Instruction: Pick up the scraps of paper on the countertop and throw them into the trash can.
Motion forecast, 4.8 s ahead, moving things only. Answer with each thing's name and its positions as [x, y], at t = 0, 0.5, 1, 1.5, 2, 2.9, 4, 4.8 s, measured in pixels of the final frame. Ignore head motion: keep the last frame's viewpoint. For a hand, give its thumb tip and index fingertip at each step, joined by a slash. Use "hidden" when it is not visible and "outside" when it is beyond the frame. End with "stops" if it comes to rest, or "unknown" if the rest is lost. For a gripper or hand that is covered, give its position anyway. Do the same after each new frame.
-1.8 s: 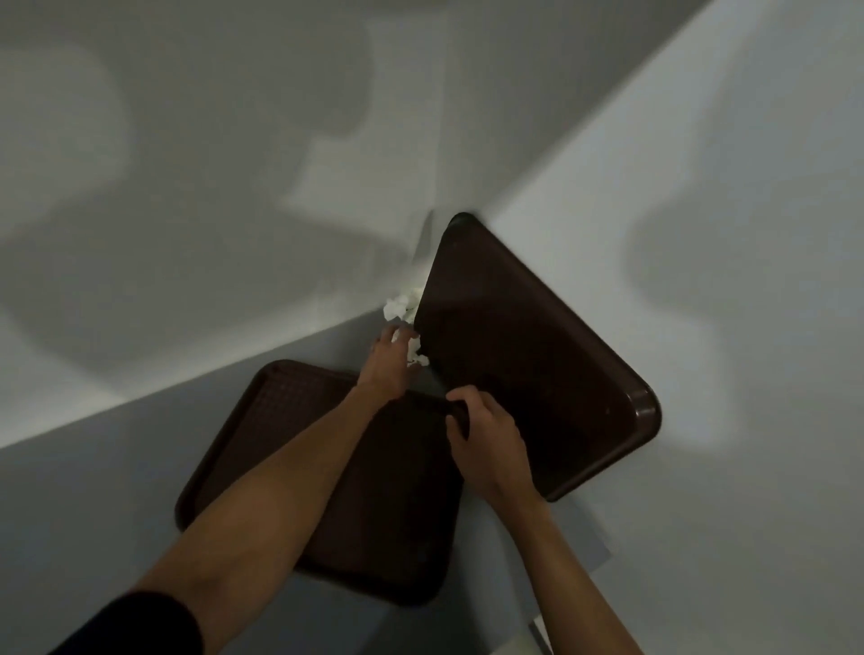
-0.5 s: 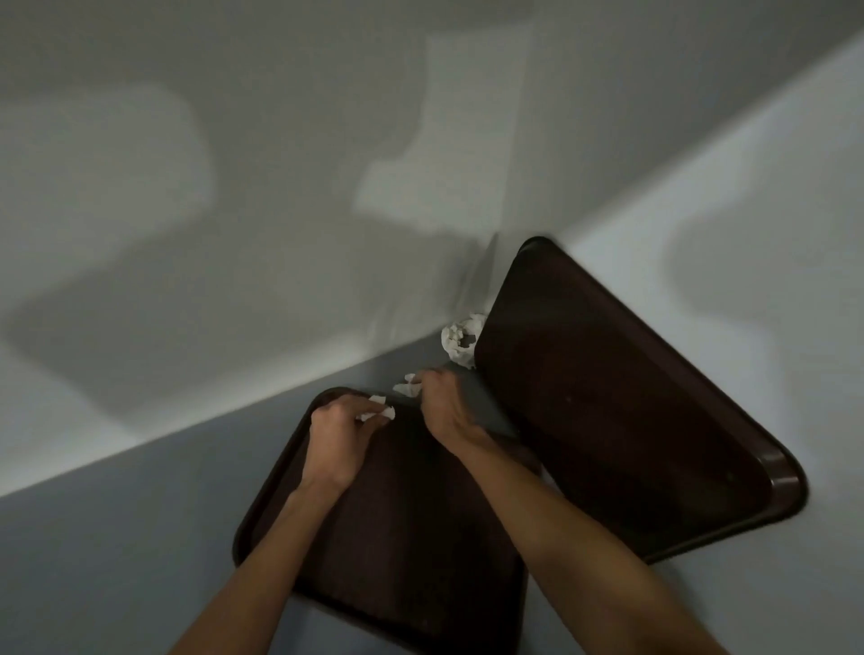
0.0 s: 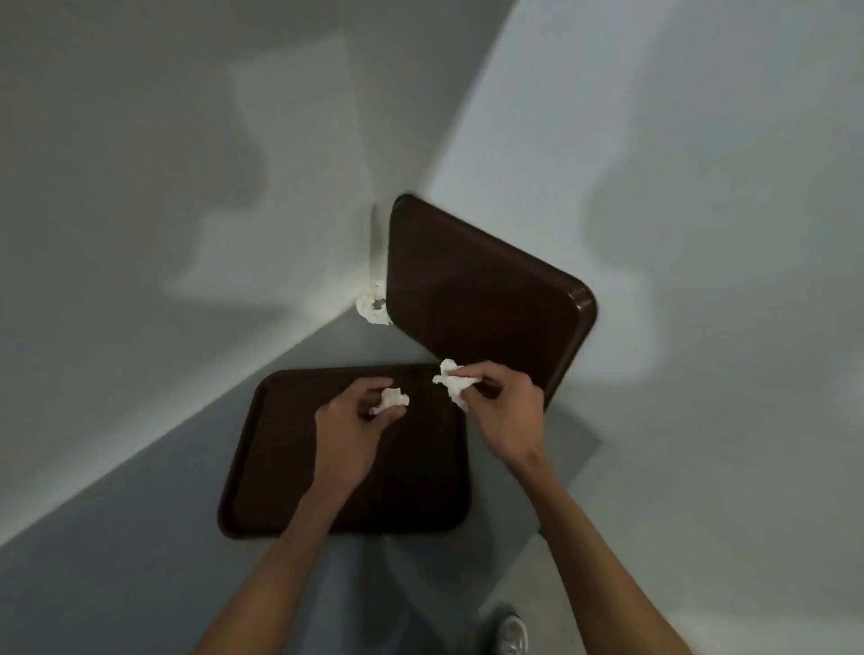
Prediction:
small crumpled white paper scrap: [391, 400] [727, 625] outside outside hidden hidden hidden hidden
small crumpled white paper scrap: [455, 382] [781, 643] outside outside hidden hidden hidden hidden
larger crumpled white paper scrap: [373, 305] [373, 305] [373, 305] [373, 305] [373, 305] [373, 305] [383, 313] [362, 334]
left hand: [402, 413]/[394, 388] [742, 648]/[733, 619] outside outside outside outside [376, 323]/[379, 284] [359, 341]/[351, 330]
right hand: [463, 388]/[455, 371] outside outside outside outside [515, 640]/[497, 598] [389, 408]/[385, 389] [402, 363]/[402, 346]

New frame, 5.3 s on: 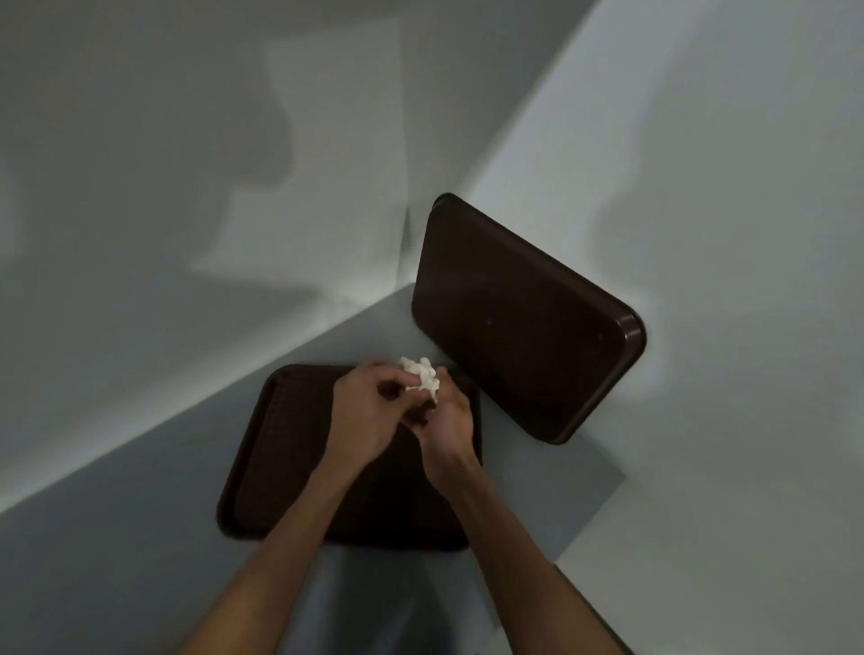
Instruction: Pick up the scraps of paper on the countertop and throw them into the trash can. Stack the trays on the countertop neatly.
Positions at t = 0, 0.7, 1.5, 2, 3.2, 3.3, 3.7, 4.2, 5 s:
larger crumpled white paper scrap: [421, 377] outside outside hidden hidden hidden hidden hidden hidden
dark reddish-brown tray: [351, 456] [351, 456] [351, 456] [351, 456] [351, 456] [351, 456] [351, 456] [351, 456] [370, 466]
left hand: [425, 398]/[421, 384] outside outside outside outside outside outside outside [375, 528]/[306, 545]
right hand: [436, 378]/[411, 368] outside outside outside outside outside outside outside [510, 311]/[520, 253]

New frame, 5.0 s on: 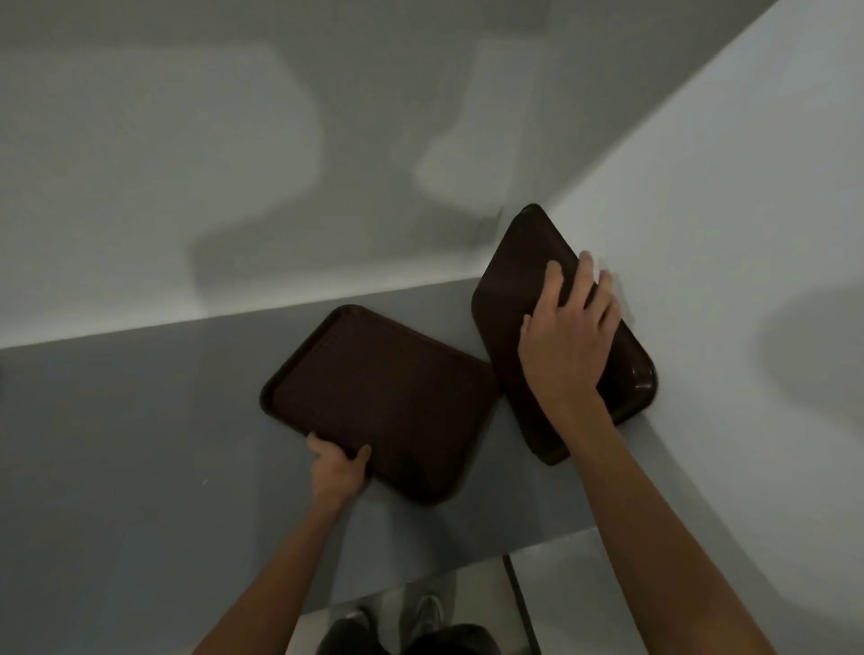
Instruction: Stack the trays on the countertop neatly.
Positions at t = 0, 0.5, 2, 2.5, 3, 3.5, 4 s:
dark reddish-brown tray: [382, 401] [386, 399] [419, 415] [419, 415] [419, 415] [296, 363] [173, 406]
dark reddish-brown tray: [556, 338] [559, 340] [388, 313] [355, 347] [387, 364] [377, 399] [288, 413]
left hand: [367, 449]/[314, 438] [361, 462]/[311, 434] [346, 294]/[345, 271] [256, 353]/[263, 340] [256, 324]/[253, 323] [257, 392]/[275, 373] [180, 488]/[180, 463]
right hand: [538, 316]/[565, 269] [572, 302]/[582, 272] [435, 310]/[439, 297] [496, 307]/[515, 322] [489, 381]/[505, 378] [461, 430]/[490, 415] [392, 444]/[405, 403]

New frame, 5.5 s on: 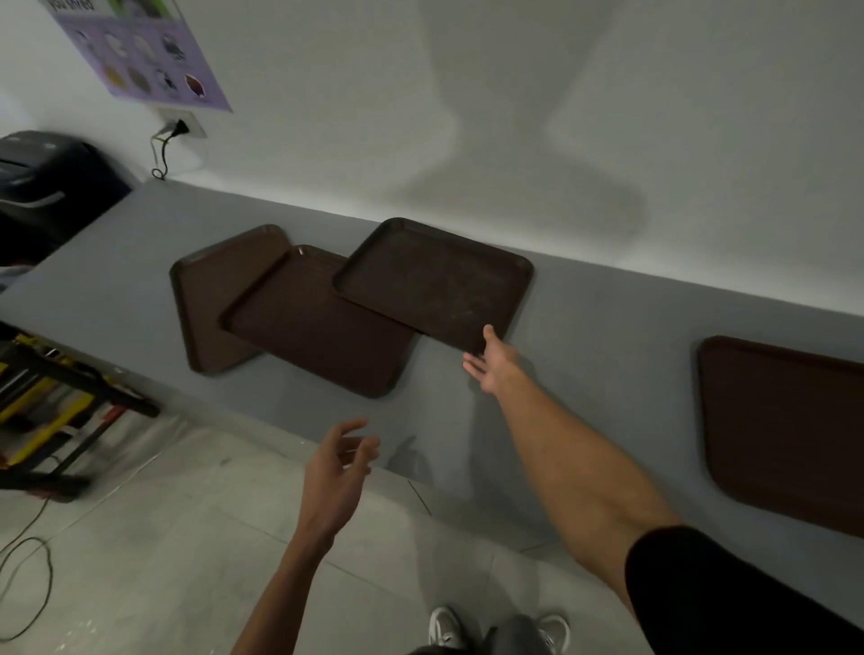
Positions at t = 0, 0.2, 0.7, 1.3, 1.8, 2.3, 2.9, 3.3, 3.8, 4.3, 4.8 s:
scuffed blackish-brown tray: [435, 282] [438, 281] [525, 307] [713, 393] [829, 429] [796, 487] [777, 438] [765, 448] [759, 450] [755, 449] [801, 453]
left hand: [366, 442]/[368, 423] [336, 435]/[340, 417] [347, 359]/[341, 355] [567, 386]/[582, 393] [744, 436]/[735, 421] [735, 485]/[731, 446] [730, 451]/[732, 413] [740, 477]/[737, 430] [733, 470]/[736, 439] [729, 465]/[718, 424] [525, 429]/[518, 408]
right hand: [481, 327]/[478, 339] [495, 321]/[488, 326] [685, 352]/[658, 357] outside outside outside outside outside outside outside [679, 446]/[673, 430]

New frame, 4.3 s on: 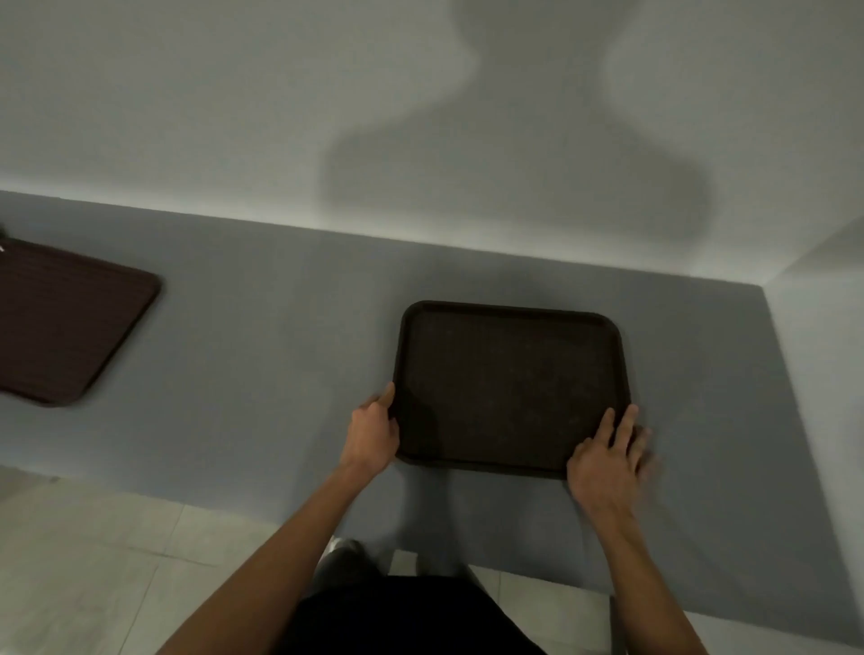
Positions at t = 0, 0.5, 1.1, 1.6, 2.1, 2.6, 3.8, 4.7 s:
scuffed blackish-brown tray: [512, 388] [550, 385] [550, 385] [550, 385] [550, 385] [550, 385] hidden hidden
glossy maroon tray: [65, 319] [65, 319] [103, 324] [128, 321] [207, 309] [371, 324] [507, 394] [522, 365]
left hand: [387, 419]/[388, 382] [175, 420]/[172, 399] outside outside outside [119, 326]/[138, 327] [392, 398]/[383, 377] [339, 384]/[322, 354]
right hand: [585, 452]/[613, 425] [319, 413]/[322, 397] [72, 360]/[86, 385] [80, 352]/[103, 339] [131, 326]/[130, 284] [415, 387]/[424, 363] [638, 433]/[646, 422] [526, 410]/[555, 391]

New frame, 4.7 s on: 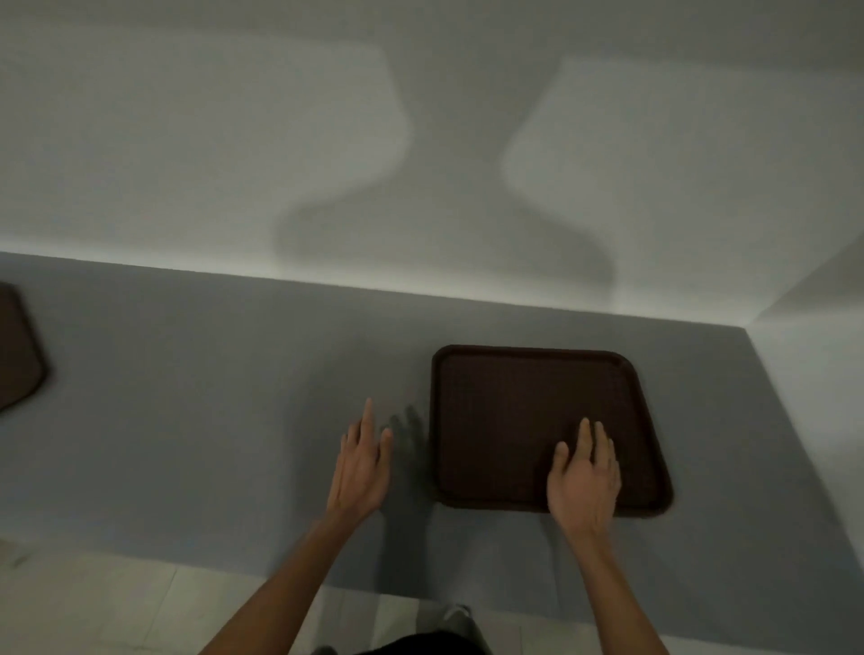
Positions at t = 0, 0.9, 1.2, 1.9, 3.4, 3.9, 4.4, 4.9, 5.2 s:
lighter brown tray: [18, 347] [18, 347] [18, 347] [25, 395] [358, 473] [491, 475] [528, 449] [526, 434] [521, 432]
left hand: [386, 433]/[366, 404] outside outside outside [114, 500]/[156, 507] [323, 509]/[328, 482] [410, 457]/[411, 438] [430, 450]/[428, 438] [433, 443]/[428, 426]
right hand: [564, 450]/[587, 430] [66, 444]/[65, 436] [27, 387]/[31, 386] [24, 349]/[41, 355] outside [688, 632]/[679, 612] [676, 502]/[678, 501] [657, 471]/[659, 462] [651, 454]/[658, 435]

